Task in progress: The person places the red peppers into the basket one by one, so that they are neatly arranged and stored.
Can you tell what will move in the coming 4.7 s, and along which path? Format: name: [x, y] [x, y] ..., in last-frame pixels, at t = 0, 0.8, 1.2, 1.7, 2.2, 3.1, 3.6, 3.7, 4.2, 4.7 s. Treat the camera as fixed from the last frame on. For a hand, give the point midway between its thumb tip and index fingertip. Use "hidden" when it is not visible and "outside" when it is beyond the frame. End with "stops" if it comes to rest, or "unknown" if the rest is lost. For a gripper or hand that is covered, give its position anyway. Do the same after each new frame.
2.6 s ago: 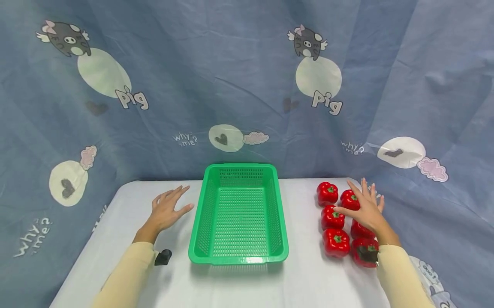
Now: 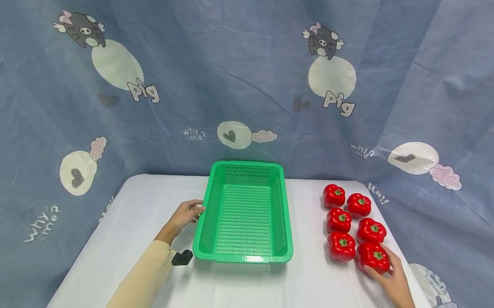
red bell pepper: [373, 258] [372, 256] [373, 256] [376, 251] [372, 236] [340, 200] [318, 191] [314, 188] [295, 179] [278, 173]
right hand: [364, 252] [367, 254] [367, 253] [372, 247] [367, 234] [336, 199] [313, 189] [309, 187] [291, 179] [274, 173]

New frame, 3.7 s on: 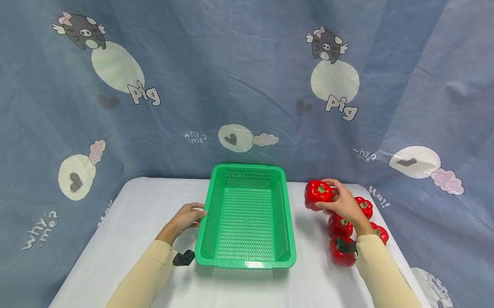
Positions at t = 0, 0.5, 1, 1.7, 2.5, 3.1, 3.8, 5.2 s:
red bell pepper: [319, 194] [300, 185] [282, 179] [265, 179] [254, 180] [238, 183] [231, 184] [231, 184]
right hand: [312, 191] [294, 183] [276, 177] [258, 177] [249, 178] [233, 181] [226, 182] [259, 187]

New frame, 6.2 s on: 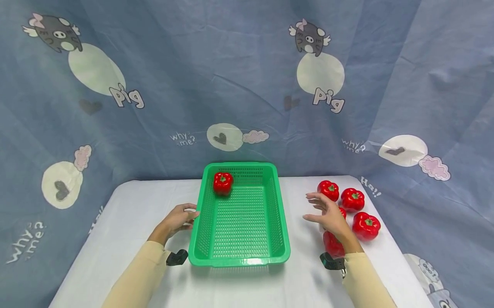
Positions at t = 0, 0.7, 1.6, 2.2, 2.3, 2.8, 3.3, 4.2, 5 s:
red bell pepper: [335, 244] [335, 244] [339, 244] [337, 244] [335, 244] [330, 239] [324, 231] [313, 209] [294, 190]
right hand: [297, 204] [324, 221] [323, 233] [325, 240] [324, 240] [320, 235] [316, 227] [306, 204] [290, 184]

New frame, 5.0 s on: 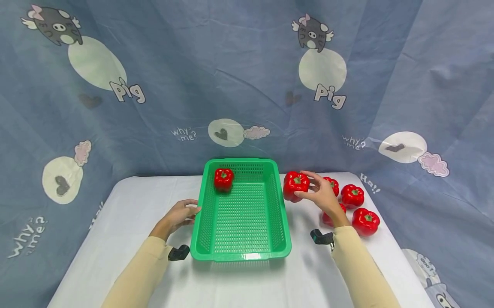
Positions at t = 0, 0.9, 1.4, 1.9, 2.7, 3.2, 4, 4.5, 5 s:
red bell pepper: [296, 186] [265, 180] [255, 183] [246, 185] [232, 191] [225, 195] [221, 198] stops
right hand: [291, 180] [260, 175] [248, 178] [239, 181] [225, 188] [219, 192] [214, 194] [218, 194] [230, 191]

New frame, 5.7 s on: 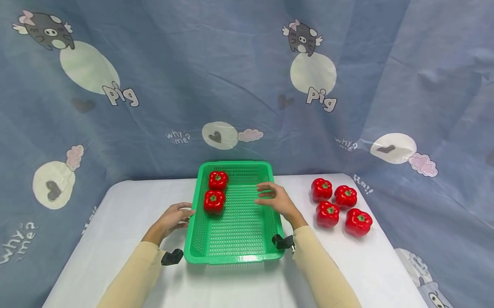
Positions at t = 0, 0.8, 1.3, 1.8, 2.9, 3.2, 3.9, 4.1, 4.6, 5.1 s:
red bell pepper: [327, 214] [327, 214] [327, 214] [327, 214] [321, 215] [316, 215] [309, 215] [307, 215] [304, 209] [301, 202]
right hand: [249, 193] [281, 192] [305, 193] [316, 199] [309, 208] [307, 210] [301, 211] [301, 210] [299, 205] [296, 199]

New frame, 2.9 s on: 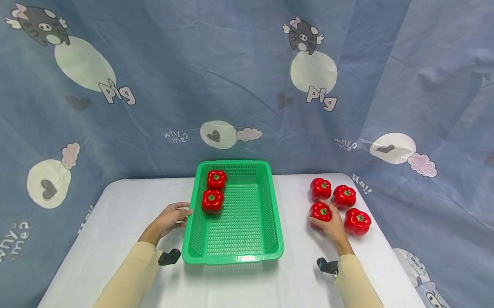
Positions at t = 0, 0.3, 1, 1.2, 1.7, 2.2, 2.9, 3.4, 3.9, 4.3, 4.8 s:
red bell pepper: [320, 215] [315, 215] [307, 215] [306, 215] [303, 209] [300, 202] [294, 194] [286, 191] [277, 191] [269, 193] [257, 196]
right hand: [308, 207] [306, 210] [300, 211] [300, 210] [298, 205] [295, 198] [289, 192] [281, 187] [272, 187] [264, 189] [251, 192]

